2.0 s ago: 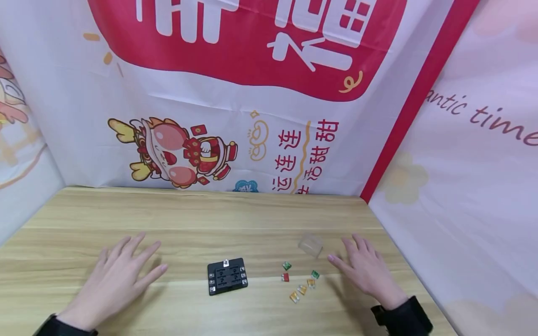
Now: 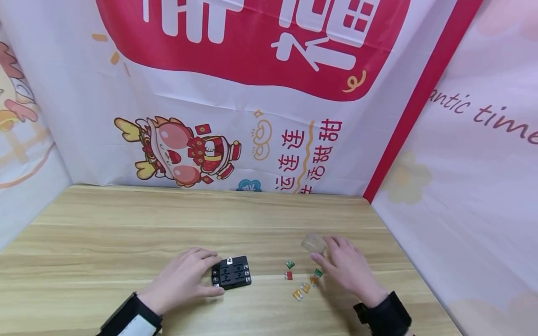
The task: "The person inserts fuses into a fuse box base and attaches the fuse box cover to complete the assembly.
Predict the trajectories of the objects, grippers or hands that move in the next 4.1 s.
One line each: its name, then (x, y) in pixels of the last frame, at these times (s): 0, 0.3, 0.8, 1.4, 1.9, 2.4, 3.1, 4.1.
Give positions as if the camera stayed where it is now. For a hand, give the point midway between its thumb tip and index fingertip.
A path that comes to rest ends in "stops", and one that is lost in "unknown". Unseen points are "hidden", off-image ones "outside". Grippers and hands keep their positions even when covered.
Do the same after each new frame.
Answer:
right hand: (314, 245) (313, 245) (315, 249) (310, 254) (297, 275) (294, 287) (291, 289) (290, 296)

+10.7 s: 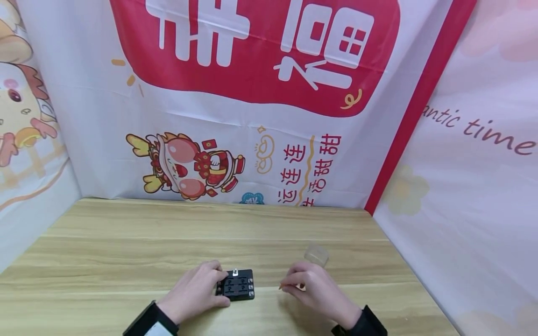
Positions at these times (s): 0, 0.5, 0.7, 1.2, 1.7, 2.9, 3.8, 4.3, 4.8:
orange blade fuse: (281, 287) (264, 282) (260, 280) (254, 277) (248, 275) (236, 276) (228, 277) stops
right hand: (277, 287) (262, 282) (258, 281) (250, 279) (243, 277) (231, 276) (227, 277) stops

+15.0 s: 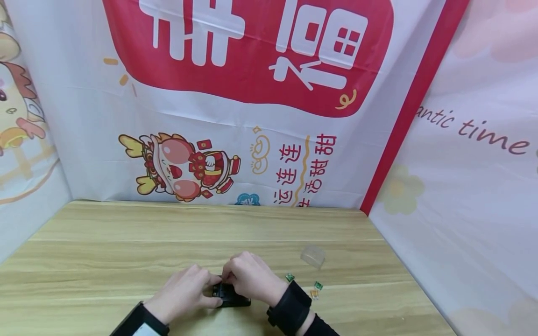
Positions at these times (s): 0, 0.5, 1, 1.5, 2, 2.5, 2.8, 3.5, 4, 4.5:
right hand: (222, 278) (224, 276) (227, 272) (227, 268) (230, 266) (255, 254) (267, 252) (289, 260) (291, 269) (296, 288)

